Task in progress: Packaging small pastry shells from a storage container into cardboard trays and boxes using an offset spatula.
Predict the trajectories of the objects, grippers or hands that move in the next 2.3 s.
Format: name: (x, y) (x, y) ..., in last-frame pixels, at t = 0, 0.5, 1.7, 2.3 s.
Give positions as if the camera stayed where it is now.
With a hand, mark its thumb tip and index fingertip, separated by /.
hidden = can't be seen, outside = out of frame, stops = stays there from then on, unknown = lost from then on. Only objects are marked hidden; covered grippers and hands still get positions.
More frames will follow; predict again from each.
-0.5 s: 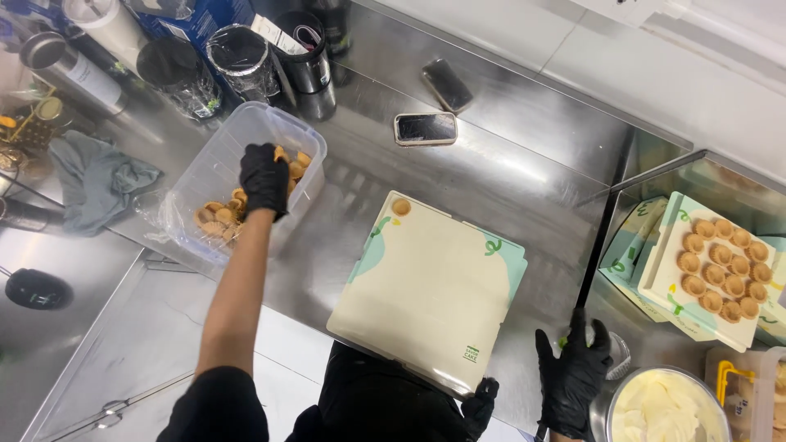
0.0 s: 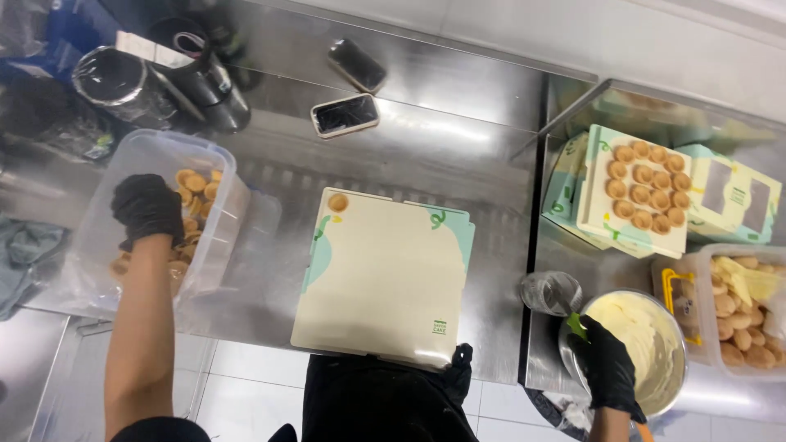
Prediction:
small round pastry shell: hidden (409, 241) (497, 286) (495, 278)
green-handled offset spatula: (572, 320) (523, 314) (509, 347) (520, 334)
left hand: (168, 191)/(149, 193) (396, 252)/(398, 243) (493, 285)/(493, 288) (486, 289)/(486, 278)
right hand: (573, 335)/(584, 318) (539, 330)/(530, 316) (523, 387)/(515, 388) (529, 367)/(525, 357)

